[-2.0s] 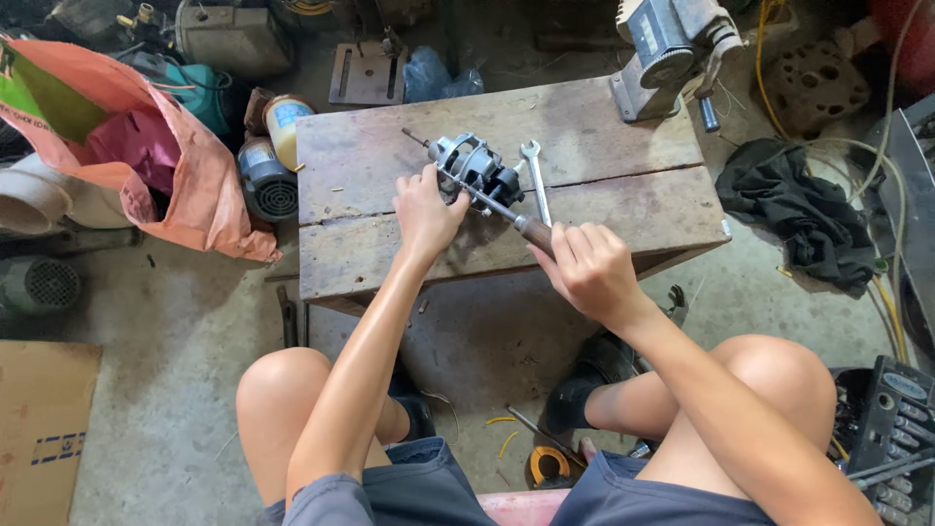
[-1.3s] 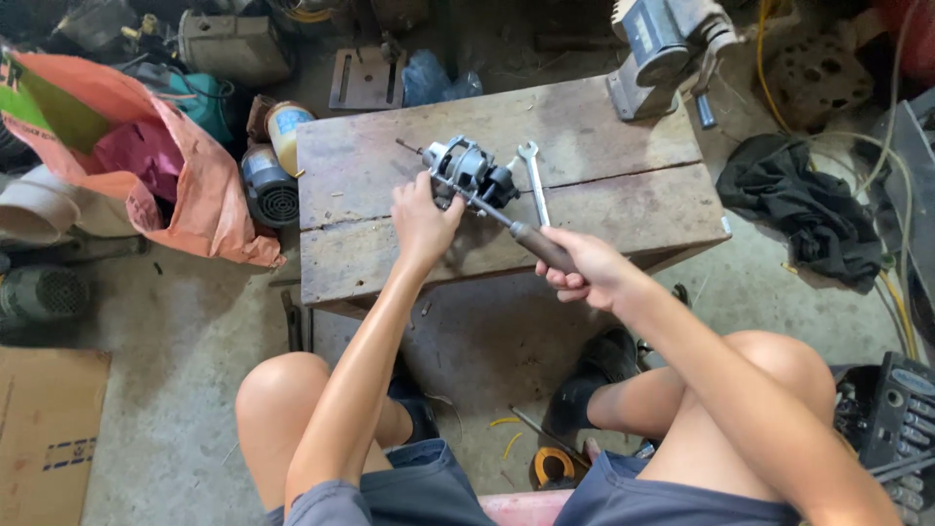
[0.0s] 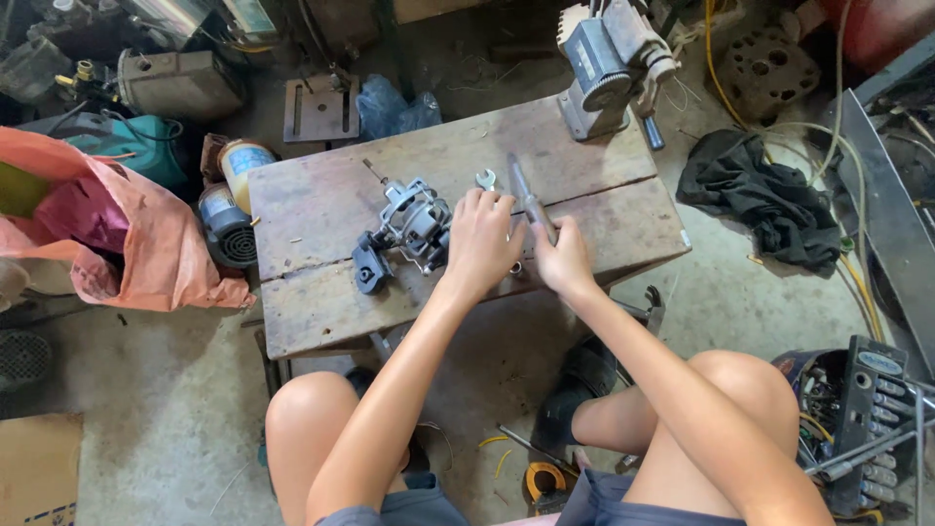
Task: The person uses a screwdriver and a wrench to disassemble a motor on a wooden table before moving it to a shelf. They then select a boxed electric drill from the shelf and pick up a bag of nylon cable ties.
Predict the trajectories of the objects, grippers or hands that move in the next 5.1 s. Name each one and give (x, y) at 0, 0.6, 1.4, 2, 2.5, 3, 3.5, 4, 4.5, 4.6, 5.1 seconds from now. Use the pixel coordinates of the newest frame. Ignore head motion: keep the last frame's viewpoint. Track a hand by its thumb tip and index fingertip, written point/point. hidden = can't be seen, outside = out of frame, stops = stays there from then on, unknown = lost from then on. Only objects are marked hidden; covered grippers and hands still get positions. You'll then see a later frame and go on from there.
metal fan motor with black bracket: (415, 222) (431, 234) (463, 224) (473, 222) (466, 232) (445, 230) (455, 222) (452, 225) (458, 222) (456, 223) (424, 222)
wooden-handled screwdriver: (530, 205) (510, 204) (517, 197) (517, 197) (517, 197) (517, 197) (545, 189) (547, 144) stops
silver combination wrench: (492, 190) (492, 190) (492, 190) (492, 190) (492, 190) (498, 218) (510, 219) (507, 233) (507, 226) (510, 223) (506, 202)
left hand: (522, 226)/(509, 209) (439, 227)/(420, 194) (436, 236)/(414, 240) (420, 217)/(398, 222) (402, 214)/(401, 217) (410, 205)/(391, 193) (468, 248)/(438, 200) (474, 254)/(433, 203) (480, 255)/(441, 199) (475, 251)/(437, 200) (443, 247)/(405, 200)
right hand: (537, 226)/(550, 229) (518, 243)/(533, 222) (457, 228)/(479, 211) (483, 209)/(479, 223) (483, 229)/(494, 227) (512, 240)/(523, 227) (536, 241)/(539, 229) (528, 252)/(546, 232) (529, 235)/(536, 225) (527, 233)/(536, 224) (524, 205)/(528, 206)

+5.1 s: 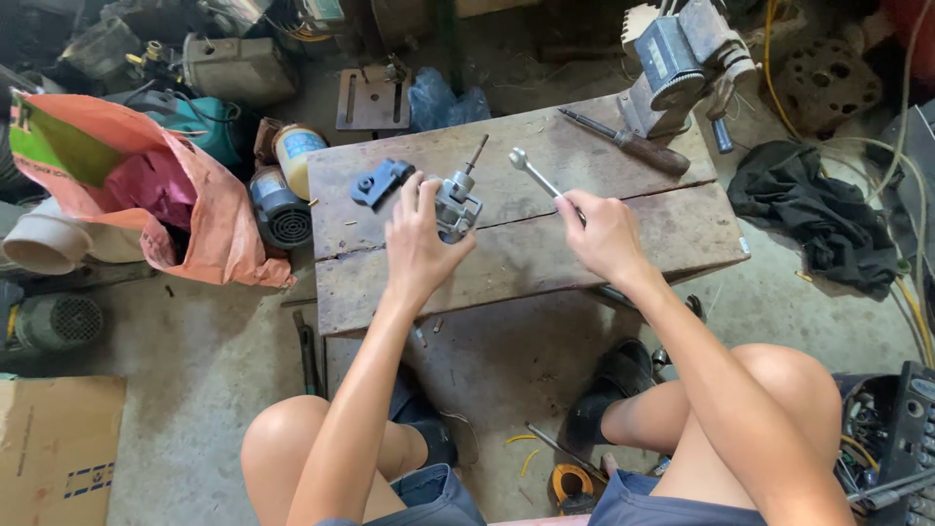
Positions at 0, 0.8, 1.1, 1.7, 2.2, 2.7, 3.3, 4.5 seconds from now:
metal fan motor with black bracket: (451, 209) (432, 216) (439, 215) (464, 255) (414, 215) (412, 211) (455, 268) (419, 223)
silver combination wrench: (555, 193) (514, 215) (515, 206) (536, 209) (520, 212) (505, 215) (528, 209) (513, 218)
left hand: (470, 236)/(437, 185) (445, 255)/(435, 193) (468, 240)/(429, 179) (466, 277)/(463, 203) (435, 254)/(433, 186) (417, 233)/(449, 180) (419, 297)/(468, 206) (436, 266)/(445, 190)
right hand: (558, 201)/(561, 203) (526, 224)/(536, 227) (528, 222)/(537, 225) (540, 210)/(548, 207) (532, 223)/(532, 217) (519, 227)/(522, 223) (533, 203)/(527, 180) (518, 226)/(543, 236)

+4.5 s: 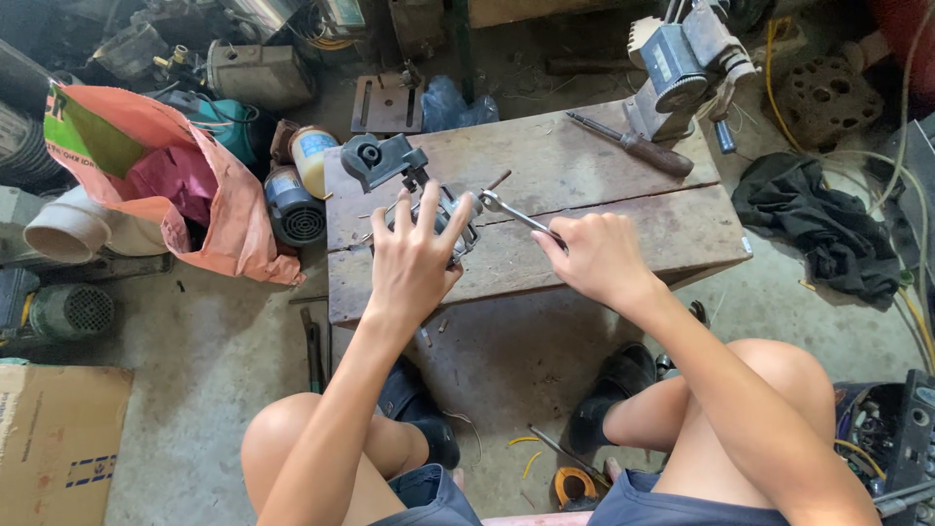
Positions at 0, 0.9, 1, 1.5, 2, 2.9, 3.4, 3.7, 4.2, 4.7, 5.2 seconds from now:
metal fan motor with black bracket: (440, 224) (510, 296) (505, 286) (446, 231) (446, 230) (454, 245) (490, 287) (454, 247) (444, 233) (457, 236) (475, 277)
silver combination wrench: (533, 224) (541, 204) (538, 208) (544, 221) (529, 227) (523, 236) (540, 238) (530, 226) (535, 242) (530, 240) (538, 235)
left hand: (453, 267)/(468, 193) (502, 328)/(527, 246) (499, 321)/(520, 241) (463, 267)/(455, 193) (461, 276)/(477, 202) (471, 282)/(484, 211) (464, 292)/(502, 234) (464, 279)/(458, 202) (449, 275)/(460, 201) (464, 280)/(489, 210) (449, 290)/(494, 234)
right hand: (536, 234)/(560, 245) (555, 209)/(561, 208) (556, 218)/(561, 220) (546, 235)/(560, 243) (533, 241)/(553, 254) (525, 248)/(548, 258) (542, 243)/(549, 235) (530, 239)/(557, 244) (536, 248)/(554, 260) (530, 247)/(551, 260) (540, 238)/(544, 237)

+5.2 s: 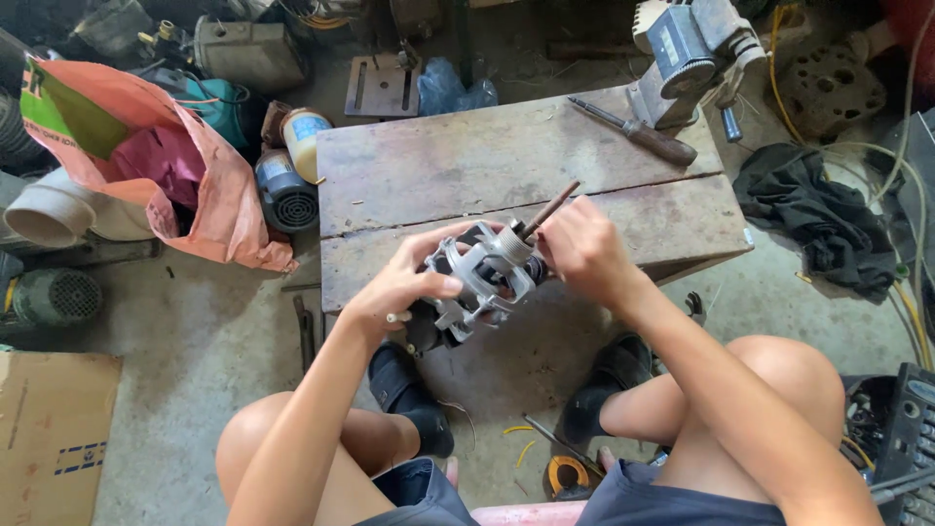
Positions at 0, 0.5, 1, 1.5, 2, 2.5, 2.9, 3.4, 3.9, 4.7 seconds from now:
metal fan motor with black bracket: (478, 278) (451, 229) (438, 227) (462, 230) (500, 274) (475, 218) (487, 232) (510, 222) (513, 221) (520, 212)
wooden-handled screwdriver: (633, 130) (633, 130) (633, 130) (633, 130) (633, 130) (633, 130) (633, 130) (633, 130) (633, 130) (625, 179)
silver combination wrench: (541, 234) (495, 220) (498, 239) (502, 228) (462, 221) (552, 204) (582, 200) (593, 189) (594, 201) (594, 201)
left hand: (453, 291)/(495, 233) (471, 264)/(442, 192) (448, 266)/(471, 199) (479, 262)/(466, 183) (481, 290)/(509, 224) (499, 245)/(467, 187) (509, 259)/(480, 209) (527, 250)/(501, 199) (527, 251)/(506, 197) (529, 243)/(519, 186)
right hand: (540, 235)/(545, 233) (536, 227)/(538, 210) (525, 237)/(544, 246) (528, 232)/(546, 241) (545, 213)/(547, 196) (557, 219)/(573, 218) (562, 202)/(575, 209) (566, 209)/(575, 208) (589, 184)/(616, 145) (599, 241)/(619, 215)

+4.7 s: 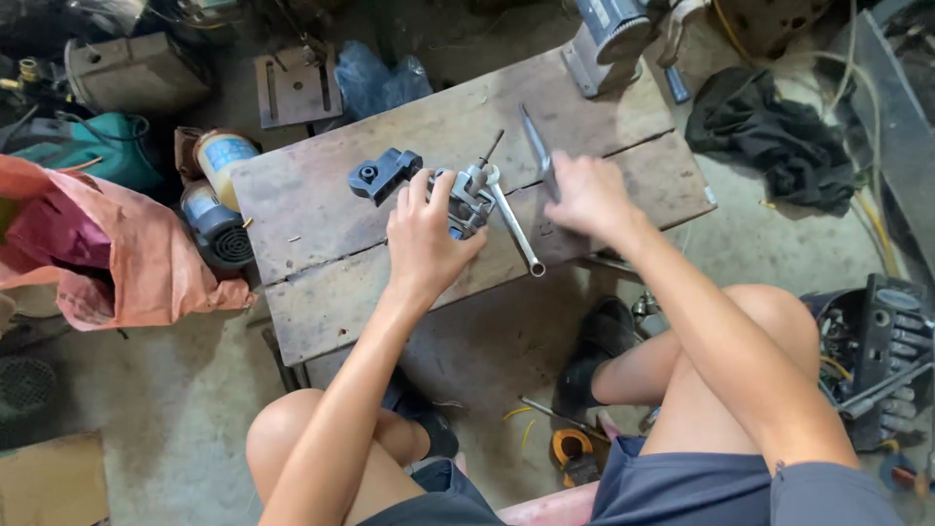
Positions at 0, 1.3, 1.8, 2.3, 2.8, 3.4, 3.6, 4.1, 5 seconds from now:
metal fan motor with black bracket: (462, 202) (468, 201) (475, 176) (548, 61) hidden hidden hidden hidden hidden
left hand: (480, 230)/(452, 175) (490, 234)/(462, 179) (496, 212)/(481, 140) (571, 112)/outside unknown
right hand: (551, 204)/(564, 172) (493, 199)/(485, 191) (505, 171)/(477, 168) (559, 88)/(557, 67) unknown

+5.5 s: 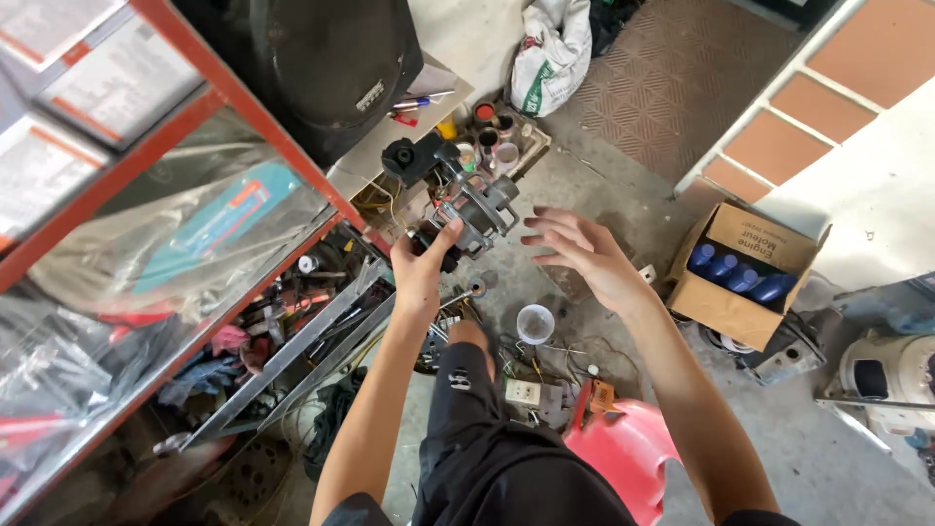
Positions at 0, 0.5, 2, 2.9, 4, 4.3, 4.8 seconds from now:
metal fan motor with black bracket: (470, 215) (454, 110) (407, 16) (308, 68) (262, 64) (266, 66) (257, 60)
left hand: (454, 226)/(445, 232) (433, 118)/(425, 111) (418, 54)/(377, 16) (290, 81)/(280, 84) (257, 86)/(225, 85) (254, 84)/(233, 92) (250, 78)/(245, 94)
right hand: (553, 232)/(536, 212) (546, 123)/(531, 125) (437, 4)/(407, 11) (347, 93)/(311, 17) (265, 60)/(281, 60) (257, 51)/(282, 66) (243, 47)/(273, 61)

